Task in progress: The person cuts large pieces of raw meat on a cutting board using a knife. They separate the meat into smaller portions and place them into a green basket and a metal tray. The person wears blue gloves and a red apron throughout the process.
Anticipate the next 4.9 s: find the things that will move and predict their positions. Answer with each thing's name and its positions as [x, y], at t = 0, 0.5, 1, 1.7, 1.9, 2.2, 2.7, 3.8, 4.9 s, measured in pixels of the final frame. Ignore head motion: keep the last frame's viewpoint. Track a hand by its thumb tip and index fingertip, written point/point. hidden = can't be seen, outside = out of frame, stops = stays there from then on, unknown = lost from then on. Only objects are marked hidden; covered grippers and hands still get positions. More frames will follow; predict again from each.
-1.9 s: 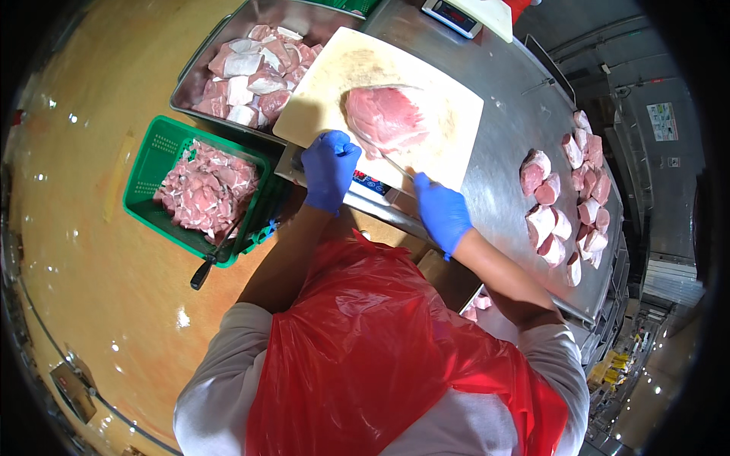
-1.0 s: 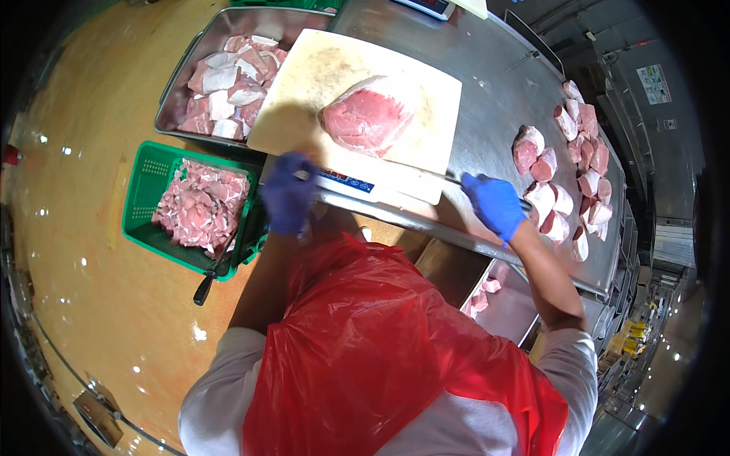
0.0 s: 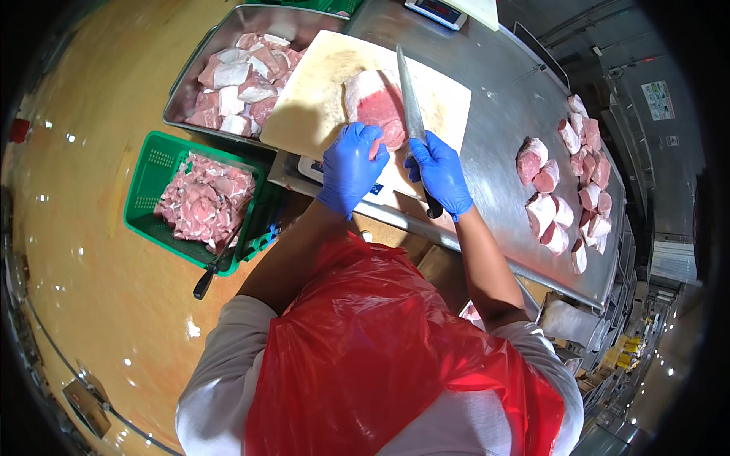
black-handled butcher knife: [415, 125] [398, 121] [385, 159] [418, 164] [332, 196] [394, 183] [426, 134] [477, 315] [511, 260]
pork chunk with white fat cap: [540, 214] [540, 214] [540, 214] [540, 214] [540, 214] [540, 214] [540, 214] [550, 216] [474, 103]
left hand: [383, 148]/[380, 133] [381, 145]/[378, 141] [361, 170]/[358, 169] [245, 153]/[225, 132] [299, 165]/[295, 137] [174, 179]/[162, 183] [371, 84]/[381, 78] [536, 224]/[535, 188] [472, 101]/[464, 81]
right hand: [412, 141]/[411, 153] [395, 133]/[395, 150] [399, 177]/[404, 165] [422, 185]/[418, 189] [353, 219]/[361, 214] [404, 211]/[404, 217] [423, 137]/[410, 141] [470, 318]/[460, 316] [502, 268]/[494, 268]

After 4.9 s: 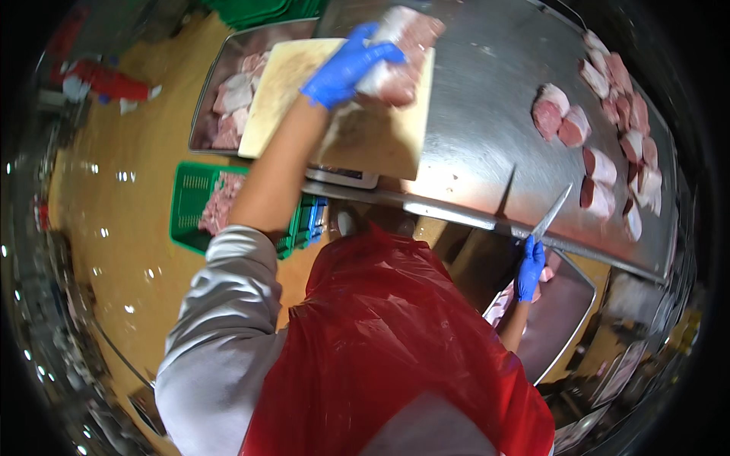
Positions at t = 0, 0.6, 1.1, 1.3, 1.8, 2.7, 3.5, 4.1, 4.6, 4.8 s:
black-handled butcher knife: [541, 228] [455, 102] [301, 111] [342, 137] [315, 128] [374, 82] [349, 148] [417, 135] [381, 103] [450, 72]
pork chunk with white fat cap: [399, 55] [309, 106] [316, 101] [316, 101] [316, 101] [326, 95] [330, 99] [330, 99] [339, 100] [341, 103]
left hand: [401, 55]/[400, 38] [305, 124]/[292, 86] [305, 133]/[300, 133] [308, 137]/[304, 135] [300, 149]/[294, 148] [296, 94]/[309, 76] [311, 132]/[307, 128] [212, 183]/[194, 174] [334, 73]/[331, 72] [285, 123]/[286, 119]
right hand: [530, 238]/[523, 240] [445, 125]/[447, 134] [312, 125]/[321, 121] [366, 158]/[369, 146] [337, 146]/[339, 136] [365, 87]/[363, 92] [366, 171]/[370, 156] [410, 152]/[407, 160] [378, 103]/[369, 114] [442, 79]/[430, 81]

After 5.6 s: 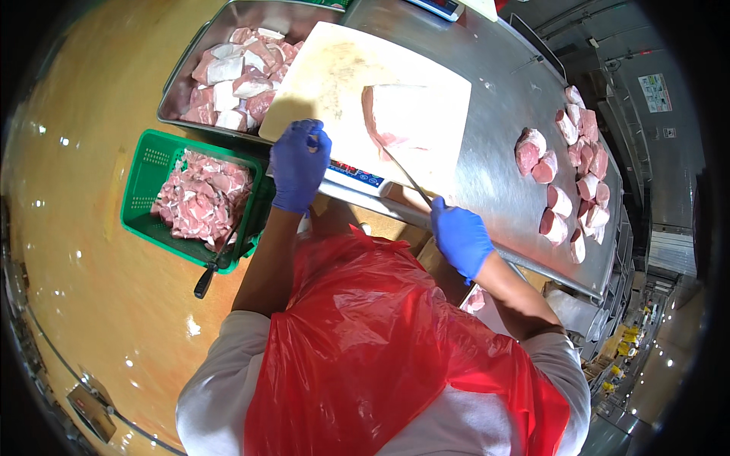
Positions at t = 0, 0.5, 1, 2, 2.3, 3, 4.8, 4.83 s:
black-handled butcher knife: [422, 194] [425, 179] [418, 176] [479, 150] [452, 123] [493, 228] [483, 306] [489, 302]
pork chunk with white fat cap: [399, 119] [399, 119] [399, 119] [399, 119] [407, 113] [340, 56] hidden hidden
long pork loin chunk: [553, 227] [553, 227] [553, 227] [553, 227] [553, 227] [553, 227] [510, 229] [505, 224]
left hand: [324, 133]/[319, 127] [371, 152]/[368, 147] [290, 159]/[288, 156] [250, 100]/[250, 81] [356, 116]/[361, 99] [323, 39]/[324, 18] [507, 230]/[502, 230] [500, 224]/[497, 220]
right hand: [435, 216]/[441, 209] [442, 198]/[444, 191] [433, 197]/[431, 179] [472, 158]/[460, 155] [448, 119]/[437, 119] [487, 239]/[481, 231] [478, 309]/[474, 305] [482, 304]/[478, 299]

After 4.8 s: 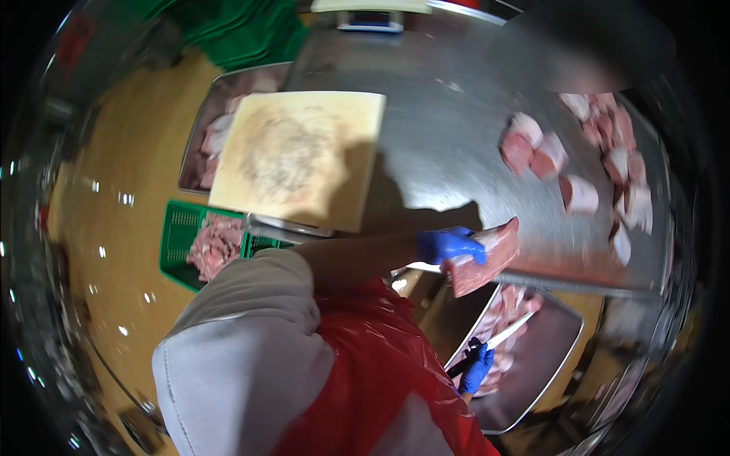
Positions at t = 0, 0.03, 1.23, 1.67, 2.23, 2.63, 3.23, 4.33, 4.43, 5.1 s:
black-handled butcher knife: [494, 341] [501, 337] [411, 189] [372, 184] [280, 169] [396, 191] [286, 178] [415, 174] [438, 194] [453, 196]
honing steel with black handle: [182, 316] [182, 316] [182, 316] [182, 316] [182, 316] [182, 316] [182, 316] [182, 316] [182, 316] [200, 308]
long pork loin chunk: [484, 258] [468, 254] [282, 157] [279, 158] [284, 148] [294, 151] stops
left hand: [481, 260]/[483, 258] [465, 255]/[469, 249] [265, 153]/[264, 121] [206, 173]/[209, 160] [277, 194]/[271, 191] [255, 217]/[247, 213] [284, 198]/[281, 198] [215, 240]/[213, 239] [217, 269]/[213, 267] [230, 325]/[229, 327]
right hand: [487, 346]/[484, 341] [492, 339]/[489, 334] [404, 209]/[400, 218] [364, 196]/[367, 197] [294, 187]/[298, 175] [412, 197]/[413, 187] [300, 191]/[307, 183] [409, 186]/[414, 189] [434, 198]/[435, 201] [436, 221]/[461, 193]

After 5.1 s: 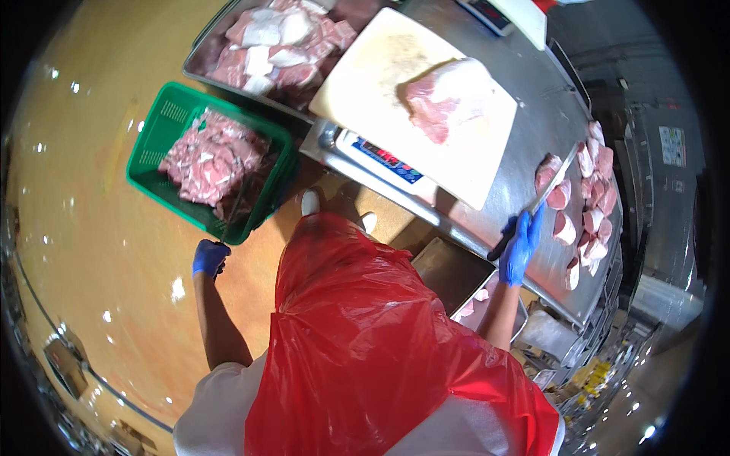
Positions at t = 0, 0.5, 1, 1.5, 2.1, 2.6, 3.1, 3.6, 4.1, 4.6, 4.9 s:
black-handled butcher knife: [538, 202] [506, 226] [450, 319] [386, 337] [449, 351] [444, 395] [489, 413] [447, 385] [453, 394] [389, 348] [373, 339]
honing steel with black handle: [227, 228] [204, 222] [443, 382] outside outside [387, 405] outside outside outside [442, 455] outside
left hand: [228, 250]/[224, 252] [265, 217]/[261, 212] [394, 352]/[393, 348] [378, 390]/[378, 387] [354, 368]/[355, 364] [323, 273]/[320, 260] [399, 338]/[389, 329] [403, 342]/[395, 335] [401, 354]/[392, 346] [357, 307]/[350, 301] [350, 352]/[346, 347]
right hand: [524, 214]/[539, 201] [498, 235]/[523, 213] [436, 332]/[453, 325] [415, 361]/[428, 357] [429, 361]/[444, 353] [429, 391]/[433, 385] [464, 411]/[462, 406] [437, 391]/[436, 389] [442, 396]/[440, 392] [387, 357]/[392, 352] [390, 360]/[414, 351]

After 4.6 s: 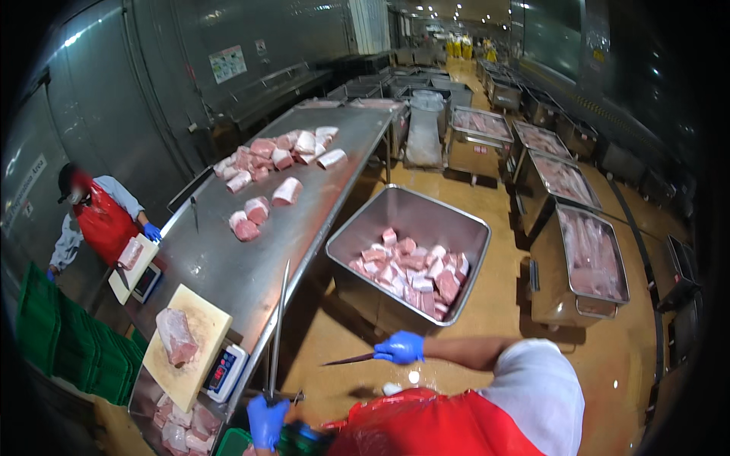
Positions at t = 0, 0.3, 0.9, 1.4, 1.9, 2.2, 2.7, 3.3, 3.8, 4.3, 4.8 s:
black-handled butcher knife: [367, 357] [294, 392] [349, 291] [310, 389] [328, 359] [291, 293] [300, 357] [295, 304] [312, 297] [293, 312] [319, 375]
honing steel with black handle: [276, 353] [312, 340] [307, 358] [303, 355] [274, 386] [274, 381] [270, 398] [277, 395] [278, 399] [276, 381] [258, 384]
left hand: [291, 400]/[284, 405] [340, 402]/[330, 406] [337, 401]/[330, 405] [333, 400]/[328, 406] [278, 426]/[275, 427] [273, 433]/[267, 433] [285, 440]/[283, 441] [326, 426]/[327, 434] [285, 436]/[287, 442] [260, 425]/[261, 428] [264, 426]/[263, 434]
right hand: [376, 357]/[377, 351] [331, 372]/[311, 356] [349, 309]/[342, 294] [324, 352]/[309, 336] [333, 353]/[332, 353] [296, 322]/[298, 329] [310, 355]/[313, 352] [305, 329]/[293, 315] [321, 318]/[313, 303] [300, 333]/[303, 337] [326, 368]/[328, 358]

